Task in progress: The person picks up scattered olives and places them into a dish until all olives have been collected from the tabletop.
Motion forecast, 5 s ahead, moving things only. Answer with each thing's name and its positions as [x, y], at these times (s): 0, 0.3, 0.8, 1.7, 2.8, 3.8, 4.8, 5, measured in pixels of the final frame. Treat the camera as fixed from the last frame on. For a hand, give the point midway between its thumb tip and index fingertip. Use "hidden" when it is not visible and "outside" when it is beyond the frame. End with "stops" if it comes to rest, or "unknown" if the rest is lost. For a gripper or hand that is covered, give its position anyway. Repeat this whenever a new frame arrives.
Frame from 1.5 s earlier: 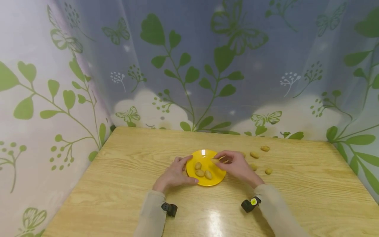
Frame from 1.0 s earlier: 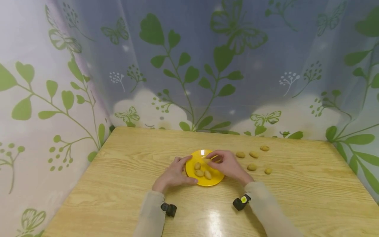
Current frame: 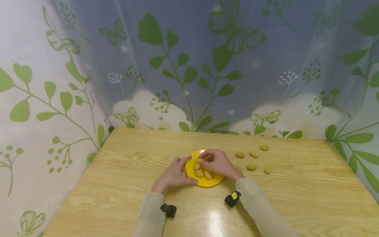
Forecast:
right hand: [199, 159] [199, 159] [198, 160] [207, 158] [224, 162] [234, 166] [235, 169] [235, 170]

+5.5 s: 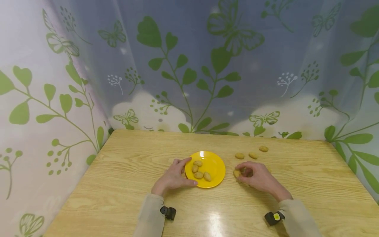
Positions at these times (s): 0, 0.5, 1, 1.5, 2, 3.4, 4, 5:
yellow-green olive: [237, 173] [238, 174] [237, 173] [234, 171] [228, 168] [214, 164] [207, 161] [203, 159]
right hand: [234, 171] [234, 172] [235, 172] [231, 169] [226, 167] [212, 162] [205, 160] [202, 158]

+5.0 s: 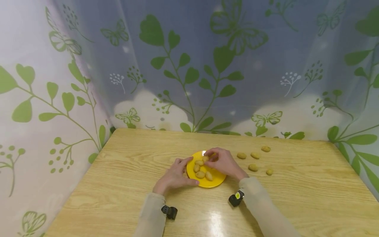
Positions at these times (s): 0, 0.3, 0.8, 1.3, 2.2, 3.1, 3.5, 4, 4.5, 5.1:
right hand: [204, 158] [204, 158] [204, 158] [208, 160] [217, 162] [232, 163] [238, 163] [248, 164] [256, 164] [261, 165]

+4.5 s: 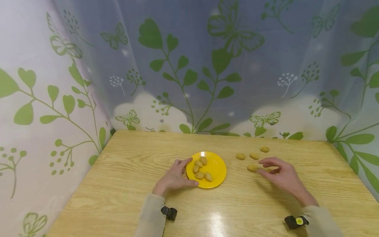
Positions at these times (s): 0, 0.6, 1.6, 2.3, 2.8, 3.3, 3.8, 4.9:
small yellow-green olive: [268, 172] [268, 172] [268, 172] [269, 174] [269, 173] [265, 173] [256, 172] [236, 173]
right hand: [255, 164] [260, 165] [261, 170] [261, 171] [262, 170] [259, 170] [251, 169] [234, 172]

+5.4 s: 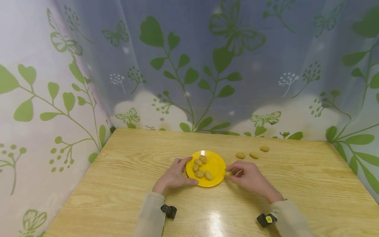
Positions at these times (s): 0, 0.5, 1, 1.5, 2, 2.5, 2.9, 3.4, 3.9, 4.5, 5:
small yellow-green olive: [228, 173] [219, 169] [214, 167] [210, 166] [205, 167] [203, 169] stops
right hand: [225, 172] [216, 168] [211, 166] [206, 166] [203, 166] [201, 168] [200, 167] [202, 167] [205, 167] [214, 165] [222, 165]

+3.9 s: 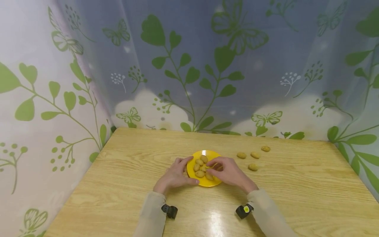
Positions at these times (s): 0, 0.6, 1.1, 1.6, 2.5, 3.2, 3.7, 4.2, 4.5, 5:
right hand: [206, 167] [215, 165] [223, 165] [231, 166] [243, 165] [248, 164] stops

